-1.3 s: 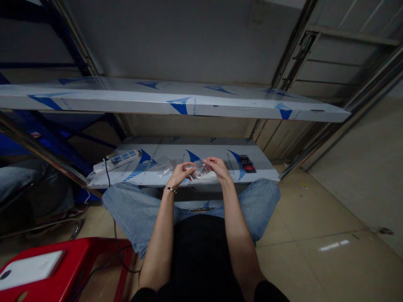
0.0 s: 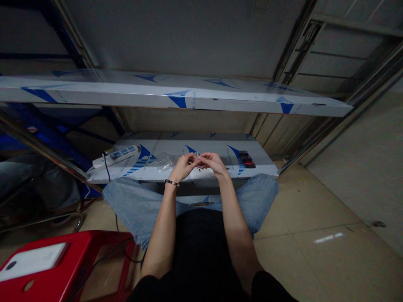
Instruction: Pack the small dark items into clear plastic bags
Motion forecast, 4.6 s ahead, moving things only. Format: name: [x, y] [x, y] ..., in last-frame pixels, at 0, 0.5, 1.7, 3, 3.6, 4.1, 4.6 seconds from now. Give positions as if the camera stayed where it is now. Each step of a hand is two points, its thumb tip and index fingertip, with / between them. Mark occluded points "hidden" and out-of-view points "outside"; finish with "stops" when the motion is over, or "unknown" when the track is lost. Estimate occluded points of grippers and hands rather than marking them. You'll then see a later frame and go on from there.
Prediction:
left hand: [202, 160]/[198, 164] [201, 160]/[199, 166] [198, 161]/[195, 168] [191, 155]/[191, 154] [189, 155]/[189, 156] [195, 153]/[193, 154] [204, 160]/[205, 163]
right hand: [198, 158]/[199, 159] [198, 159]/[199, 160] [195, 159]/[197, 161] [204, 152]/[208, 151] [202, 159]/[202, 151] [211, 151]/[206, 151] [213, 158]/[209, 161]

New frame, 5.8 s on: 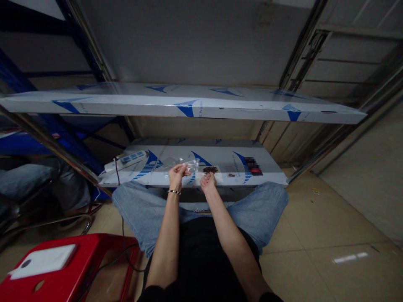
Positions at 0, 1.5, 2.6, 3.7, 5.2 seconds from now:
small clear plastic bag: [231, 174] [231, 174] [232, 170] [203, 167] [204, 170]
left hand: [187, 164]/[186, 167] [200, 174]/[203, 174] [206, 171]/[208, 170] [197, 162]/[193, 156] [206, 166]/[205, 171]
right hand: [209, 172]/[210, 177] [214, 162]/[207, 163] [230, 167]/[230, 168] [209, 163]/[209, 164] [201, 163]/[205, 164]

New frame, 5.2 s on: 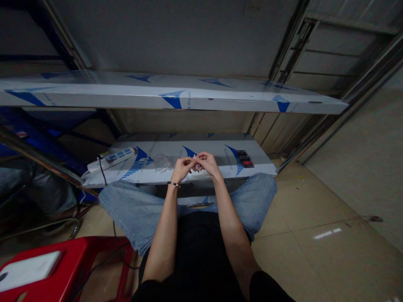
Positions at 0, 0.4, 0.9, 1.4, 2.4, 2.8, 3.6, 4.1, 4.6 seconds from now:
small clear plastic bag: [196, 165] [196, 166] [195, 166] [196, 167] [197, 157] [195, 156] [192, 158] [194, 158] [195, 160]
left hand: [198, 161]/[197, 166] [200, 164]/[198, 168] [196, 166]/[195, 171] [196, 165]/[194, 170] [190, 156]/[191, 153] [190, 156]/[191, 156] [187, 154]/[187, 156] [188, 158]/[189, 159] [189, 157]/[188, 159]
right hand: [193, 158]/[197, 159] [194, 160]/[196, 161] [194, 162]/[197, 164] [196, 165]/[199, 163] [203, 153]/[204, 152] [200, 157]/[200, 153] [195, 160]/[195, 151] [197, 160]/[198, 150] [195, 161]/[194, 156]

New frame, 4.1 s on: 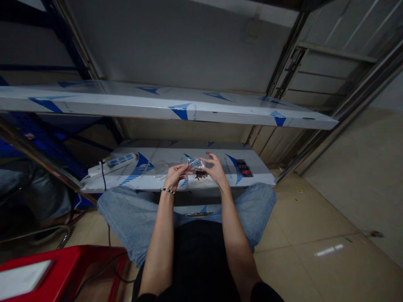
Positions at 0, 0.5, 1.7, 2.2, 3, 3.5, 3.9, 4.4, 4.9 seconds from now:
small clear plastic bag: [195, 165] [196, 167] [197, 168] [201, 170] [177, 149] [169, 171] hidden hidden hidden
left hand: [190, 165]/[190, 166] [191, 165]/[190, 167] [197, 163]/[194, 166] [201, 166]/[200, 168] [170, 153]/[171, 155] [169, 173]/[170, 174] [182, 171]/[185, 171] [197, 177]/[202, 177] [197, 179]/[202, 177]
right hand: [199, 168]/[200, 158] [197, 168]/[196, 164] [207, 161]/[202, 163] [212, 166]/[208, 169] [208, 170]/[210, 174] [212, 174]/[214, 176] [221, 175]/[217, 173] [221, 168]/[213, 167] [221, 167]/[213, 163]

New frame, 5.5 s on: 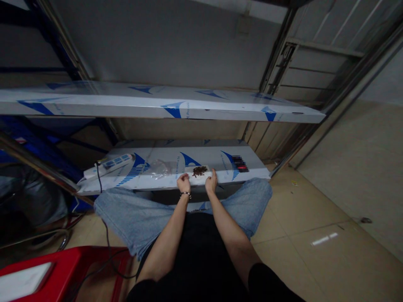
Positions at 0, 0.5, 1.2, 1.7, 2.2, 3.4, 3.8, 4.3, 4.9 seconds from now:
left hand: [187, 178]/[187, 174] [191, 187]/[194, 184] [193, 186]/[193, 183] [188, 175]/[189, 175] [189, 171]/[190, 171] [195, 182]/[194, 169] [163, 167]/[162, 166] [169, 175]/[164, 168] [164, 173]/[160, 169]
right hand: [209, 178]/[211, 169] [210, 185]/[208, 181] [211, 179]/[209, 180] [209, 170]/[207, 170] [210, 168]/[208, 169] [208, 176]/[207, 167] [210, 162]/[205, 162] [210, 175]/[205, 171] [212, 176]/[206, 174]

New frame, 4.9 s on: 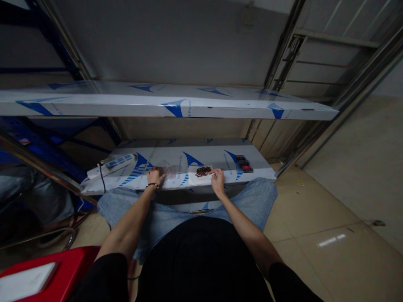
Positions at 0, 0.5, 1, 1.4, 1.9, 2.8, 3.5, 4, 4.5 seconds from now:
small clear plastic bag: hidden [161, 172] [155, 162] [193, 170] [192, 170] [190, 176] [194, 179] stops
left hand: [166, 173]/[162, 169] [165, 172]/[164, 168] [157, 157]/[159, 155] [190, 166]/[188, 167] [190, 166]/[194, 169] [190, 178]/[194, 178] [195, 183]/[199, 181] [199, 186]/[201, 185] [194, 181]/[195, 178]
right hand: [215, 177]/[209, 175] [210, 174]/[204, 176] [211, 172]/[204, 172] [201, 162]/[197, 157] [191, 165]/[192, 164] [190, 176]/[188, 177] [196, 189]/[195, 188] [196, 189]/[196, 189] [207, 174]/[205, 172]

